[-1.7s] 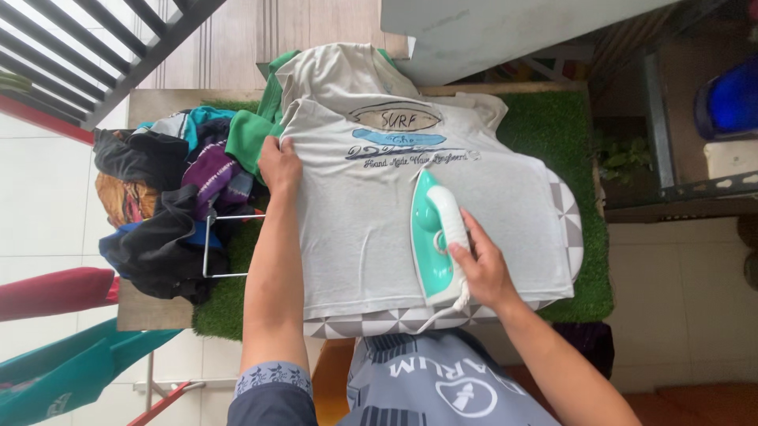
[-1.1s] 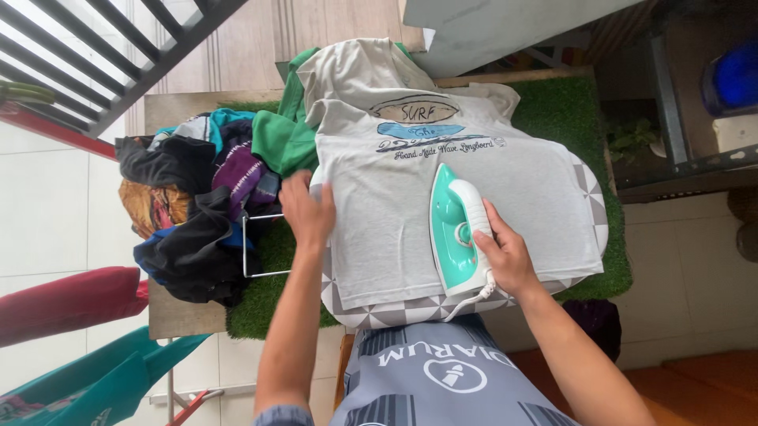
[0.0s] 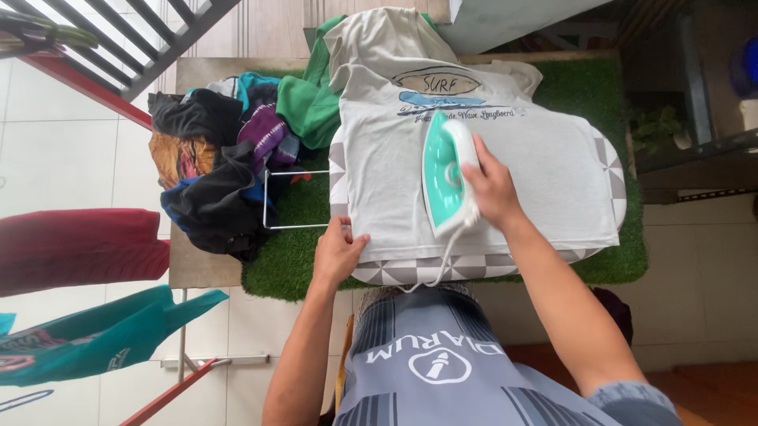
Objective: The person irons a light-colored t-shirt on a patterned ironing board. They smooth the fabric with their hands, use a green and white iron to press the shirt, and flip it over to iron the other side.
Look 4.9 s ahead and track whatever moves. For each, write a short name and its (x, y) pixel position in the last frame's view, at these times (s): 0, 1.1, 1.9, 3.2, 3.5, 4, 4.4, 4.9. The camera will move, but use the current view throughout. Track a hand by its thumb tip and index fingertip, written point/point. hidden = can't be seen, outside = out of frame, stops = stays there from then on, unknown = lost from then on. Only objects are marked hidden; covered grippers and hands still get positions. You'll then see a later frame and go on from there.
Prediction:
green and white iron: (450, 175) (416, 170) (396, 209) (369, 178) (371, 207) (375, 194) (380, 177) (397, 185)
light gray surf t-shirt: (456, 148) (459, 149) (456, 144) (463, 149) (465, 148) (466, 145) (471, 152) (467, 160)
left hand: (368, 238)/(352, 227) (366, 242)/(355, 232) (358, 233)/(357, 230) (329, 223)/(342, 229) (328, 223)/(340, 227) (328, 222)/(337, 224) (329, 221)/(338, 222) (334, 224)/(340, 227)
right hand: (465, 171)/(473, 140) (427, 165)/(436, 134) (407, 197)/(414, 164) (378, 170)/(387, 139) (378, 196)/(391, 158) (378, 190)/(394, 153) (384, 175)/(398, 146) (404, 181)/(415, 149)

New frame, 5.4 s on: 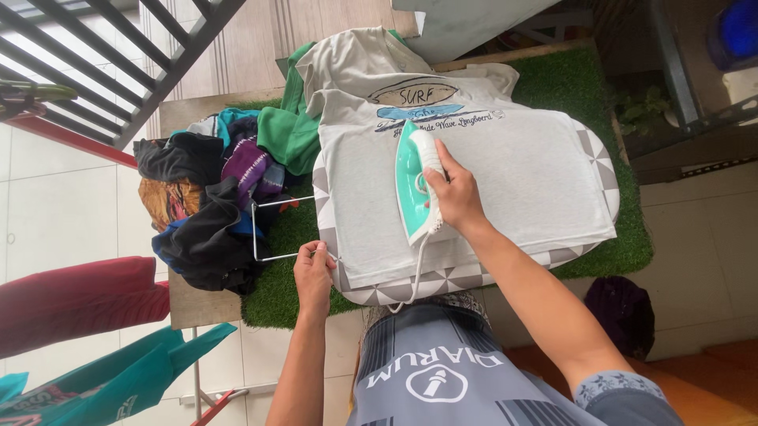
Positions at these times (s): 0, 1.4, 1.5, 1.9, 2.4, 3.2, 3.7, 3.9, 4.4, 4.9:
green and white iron: (419, 183) (510, 179) (503, 178) (470, 165) (449, 153) (428, 203) (493, 212) (493, 199) (500, 206) (523, 192)
light gray surf t-shirt: (443, 157) (439, 160) (438, 160) (436, 161) (438, 160) (432, 154) (437, 152) (431, 150) (429, 155) (422, 156)
left hand: (322, 242)/(328, 244) (354, 254)/(337, 242) (353, 255)/(337, 244) (353, 257)/(337, 245) (353, 254)/(339, 243) (435, 238)/(421, 186) (473, 217)/(508, 190) (473, 217)/(492, 178) (486, 225)/(492, 182) (517, 216)/(502, 173)
right hand: (426, 176)/(435, 144) (524, 172)/(536, 146) (515, 172)/(528, 146) (481, 153)/(497, 127) (463, 132)/(485, 108) (576, 183)/(592, 171) (599, 197)/(606, 202) (599, 199)/(602, 205) (590, 185)/(593, 187) (528, 103)/(534, 85)

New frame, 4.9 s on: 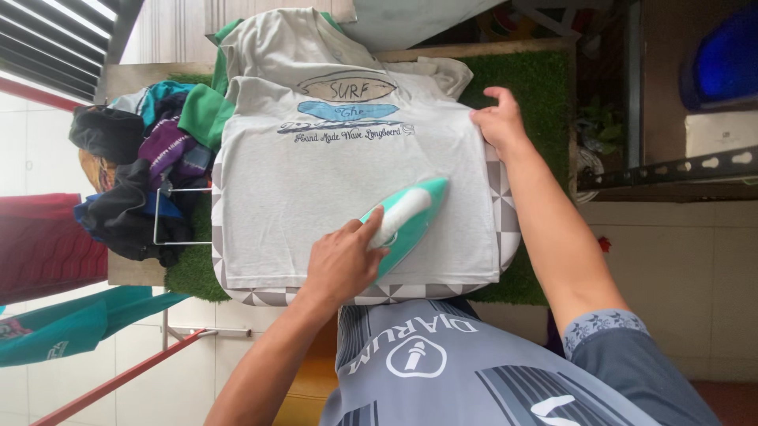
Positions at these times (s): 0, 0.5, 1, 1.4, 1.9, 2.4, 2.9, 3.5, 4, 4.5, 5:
green and white iron: (396, 228) (415, 214) (434, 195) (462, 214) (467, 241) (383, 229) (395, 195) (388, 190) (351, 205) (300, 224) (309, 208)
light gray surf t-shirt: (353, 160) (360, 160) (362, 161) (361, 165) (354, 165) (352, 162) (354, 164) (354, 161) (350, 165) (351, 171) (330, 185)
left hand: (384, 253)/(377, 206) (418, 238)/(394, 187) (452, 208)/(417, 156) (480, 225)/(446, 168) (487, 258)/(453, 198) (410, 240)/(363, 192) (413, 210)/(379, 158) (407, 195)/(362, 157) (354, 214)/(321, 171) (306, 225)/(265, 186) (322, 214)/(292, 164)
right hand: (472, 114)/(487, 93) (484, 108)/(499, 84) (486, 108)/(501, 85) (484, 107)/(501, 87) (479, 110)/(494, 91) (482, 108)/(496, 91) (486, 112)/(502, 90) (487, 111)/(501, 91) (488, 111)/(503, 90) (495, 114)/(510, 93) (479, 210)/(493, 191)

